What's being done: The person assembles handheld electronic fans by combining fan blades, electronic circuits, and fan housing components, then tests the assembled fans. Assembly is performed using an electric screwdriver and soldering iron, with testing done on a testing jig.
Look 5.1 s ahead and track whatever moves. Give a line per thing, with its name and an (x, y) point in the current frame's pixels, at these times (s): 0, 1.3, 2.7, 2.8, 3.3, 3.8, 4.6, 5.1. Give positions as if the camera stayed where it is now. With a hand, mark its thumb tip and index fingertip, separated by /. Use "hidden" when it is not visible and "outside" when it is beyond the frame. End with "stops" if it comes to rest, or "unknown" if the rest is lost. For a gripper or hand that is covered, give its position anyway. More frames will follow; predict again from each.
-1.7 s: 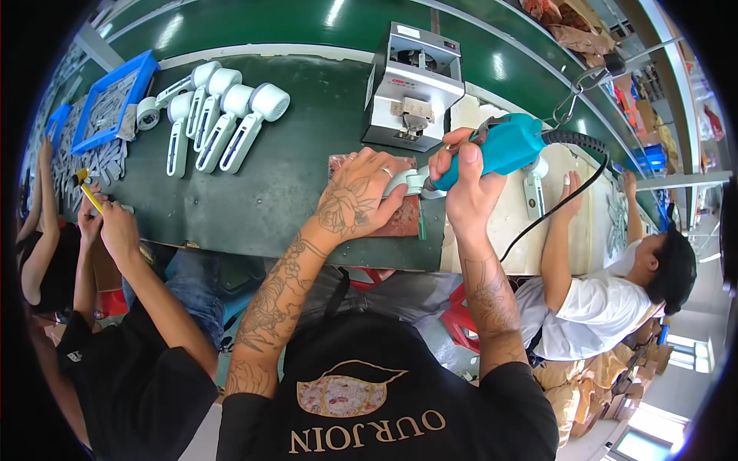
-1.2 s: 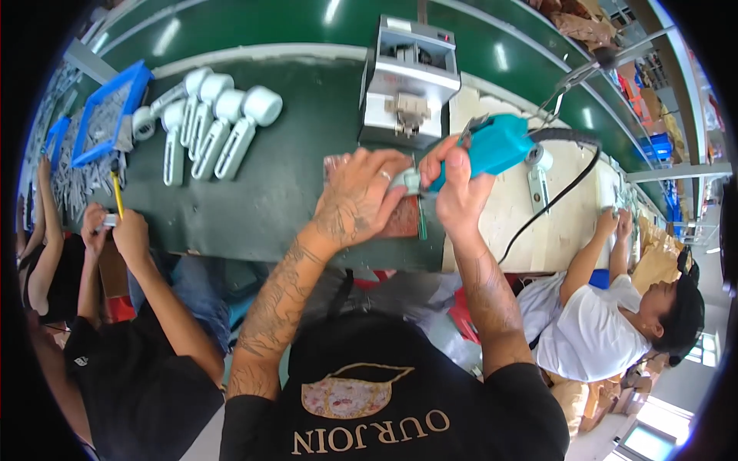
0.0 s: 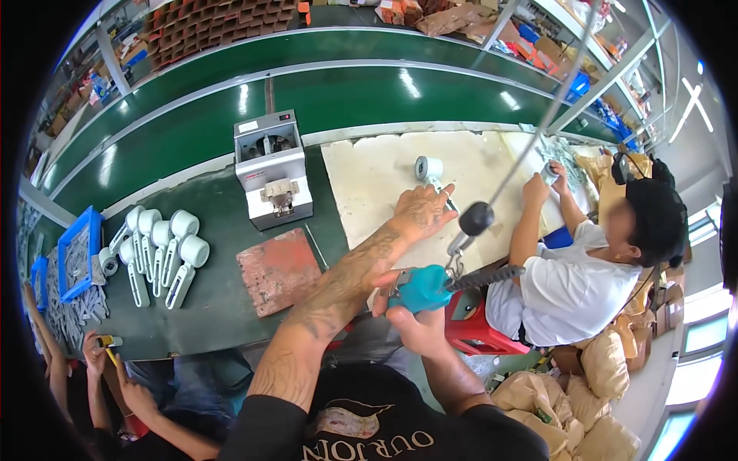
teal electric screwdriver: (420, 289) (292, 149) (308, 184) (305, 182) (293, 151) (323, 194) (324, 200) (399, 278)
pale mint handheld fan: (435, 182) (289, 262) (292, 254) (291, 254) (298, 251) (294, 250) (293, 250) (246, 271)
left hand: (451, 217)/(446, 191) (308, 268)/(301, 245) (310, 262)/(294, 241) (310, 262)/(294, 241) (300, 258)/(294, 244) (300, 257)/(293, 243) (298, 259)/(295, 236) (252, 288)/(236, 272)
right hand: (389, 312)/(377, 277) (265, 157)/(266, 150) (283, 193)/(288, 199) (282, 190)/(286, 195) (267, 162)/(269, 165) (298, 209)/(294, 204) (296, 216)/(300, 219) (405, 291)/(366, 261)

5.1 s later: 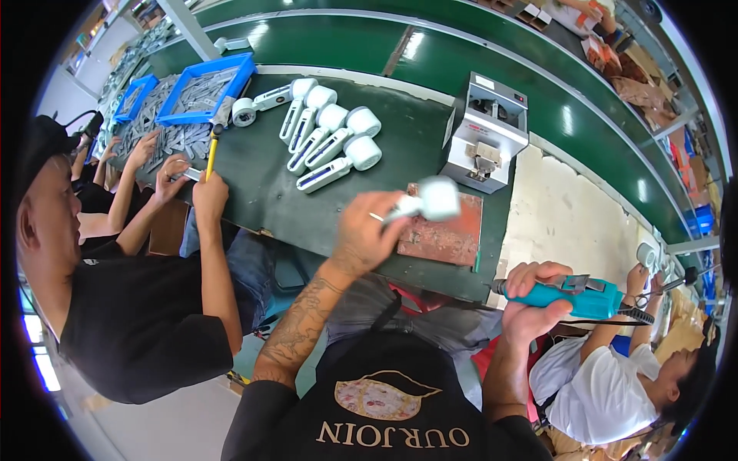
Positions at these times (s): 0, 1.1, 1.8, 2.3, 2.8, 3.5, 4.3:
teal electric screwdriver: (565, 296) (567, 230) (552, 158) (535, 171) (529, 172) (541, 183) (548, 233)
pale mint handheld fan: (415, 204) (327, 131) (317, 142) stops
left hand: (404, 221)/(401, 198) (355, 158)/(338, 123) (401, 204)/(397, 185) (400, 203)/(397, 180) (400, 203)/(397, 180) (400, 202)/(396, 182) (473, 194)/(475, 182)
right hand: (570, 310)/(540, 266) (553, 222)/(554, 200) (533, 154)/(544, 144) (522, 174)/(539, 159) (514, 176)/(529, 158) (559, 205)/(522, 167) (527, 241)/(538, 216)

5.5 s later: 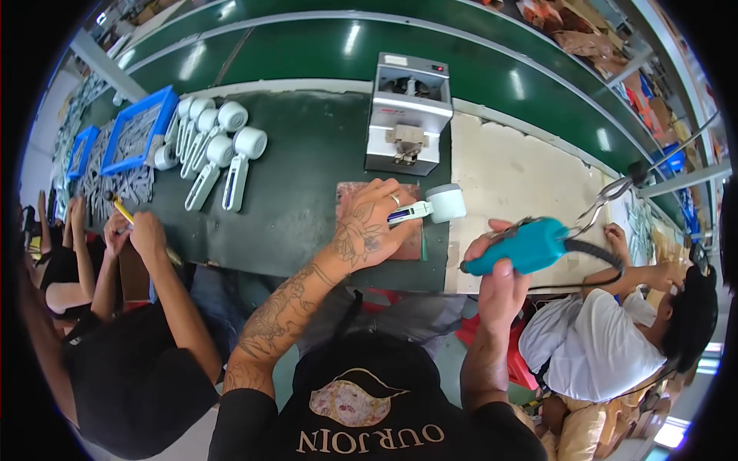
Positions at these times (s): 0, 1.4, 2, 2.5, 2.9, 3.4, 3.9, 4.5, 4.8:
teal electric screwdriver: (521, 248) (472, 148) (466, 150) (451, 111) (479, 143) (477, 173) (465, 170) (535, 173) (504, 134)
pale mint handheld fan: (427, 207) (402, 206) (399, 206) (400, 210) (406, 209) (405, 210) (403, 203) (289, 171) (251, 151)
left hand: (418, 221)/(412, 205) (413, 225)/(408, 193) (413, 223)/(401, 198) (404, 215)/(409, 192) (403, 215)/(406, 192) (403, 216)/(404, 195) (402, 211)/(405, 190) (288, 198)/(283, 177) (258, 183)/(249, 160)
right hand: (505, 262)/(495, 220) (446, 146)/(431, 144) (439, 149)/(429, 160) (422, 102)/(416, 105) (448, 136)/(433, 138) (446, 170)/(435, 171) (434, 173)/(427, 178) (535, 162)/(511, 150) (486, 124)/(483, 118)

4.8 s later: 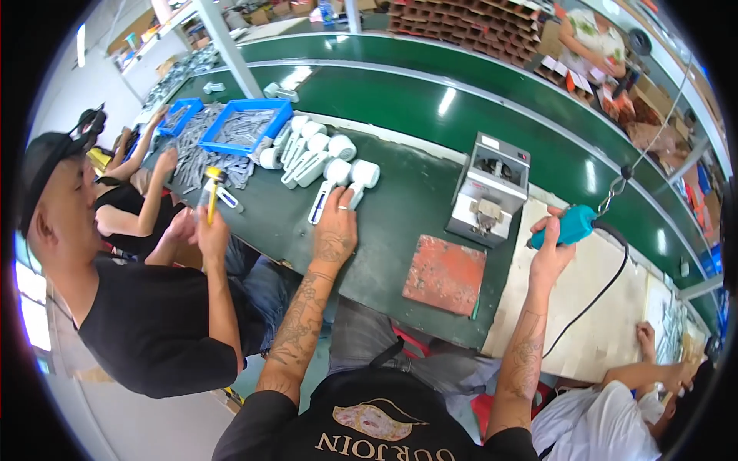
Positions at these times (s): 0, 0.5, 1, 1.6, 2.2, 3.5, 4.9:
teal electric screwdriver: (565, 227) (551, 246) (548, 248) (542, 246) (542, 244) (539, 246) (510, 237)
left hand: (354, 214)/(354, 192) (393, 240)/(393, 222) stops
right hand: (553, 216)/(552, 210) (530, 239)/(539, 224) (526, 241)/(539, 222) (518, 241)/(531, 221) (517, 240)/(532, 220) (511, 243)/(525, 224) (490, 245)/(510, 228)

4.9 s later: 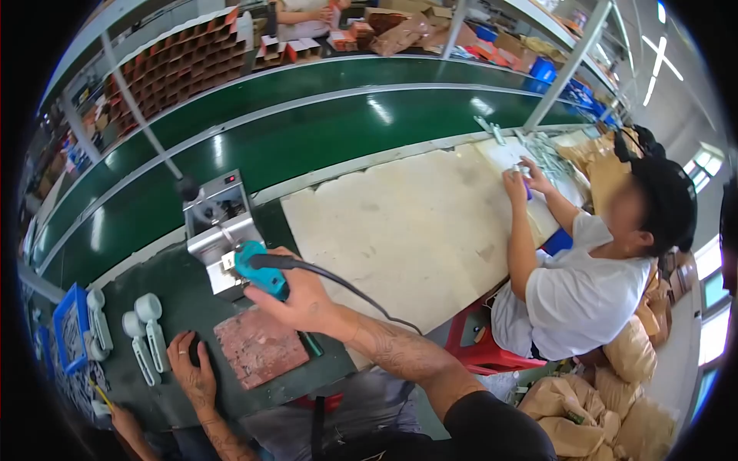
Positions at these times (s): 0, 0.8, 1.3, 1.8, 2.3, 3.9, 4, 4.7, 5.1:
teal electric screwdriver: (261, 269) (255, 271) (257, 285) (260, 288) (258, 291) stops

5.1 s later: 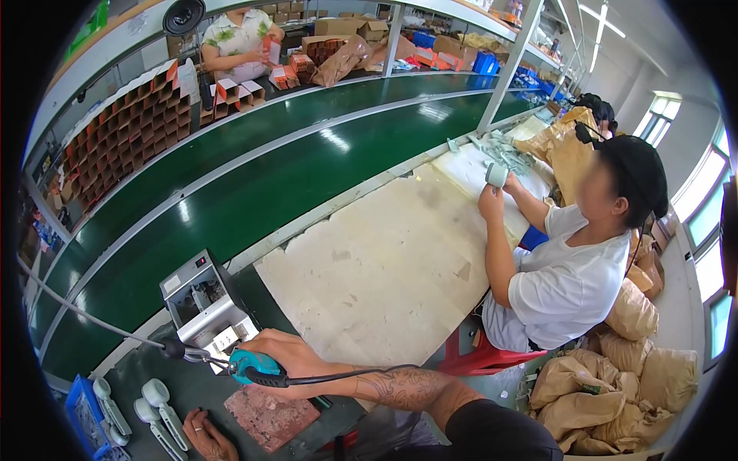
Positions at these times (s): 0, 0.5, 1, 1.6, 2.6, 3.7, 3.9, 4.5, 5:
teal electric screwdriver: (256, 369) (254, 369) (251, 369) (251, 369) (247, 365) (389, 401) (393, 400) (388, 354) (320, 372)
pale mint handheld fan: (496, 179) (496, 179) (496, 179) (496, 179) (496, 179) (405, 262) (390, 258) (318, 388) (271, 420)
left hand: (203, 421)/(203, 415) (204, 421)/(202, 415) (207, 419)/(204, 419) (207, 418)/(206, 421) (208, 416)/(204, 418) (397, 267)/(379, 257) (411, 269)/(387, 251) (324, 366)/(311, 357) (290, 395)/(279, 384)
right hand: (254, 380)/(242, 347) (256, 382)/(241, 347) (254, 383)/(241, 349) (252, 385)/(240, 350) (253, 382)/(239, 350) (384, 417)/(380, 378) (385, 415)/(381, 379) (367, 386)/(359, 355) (325, 393)/(277, 347)

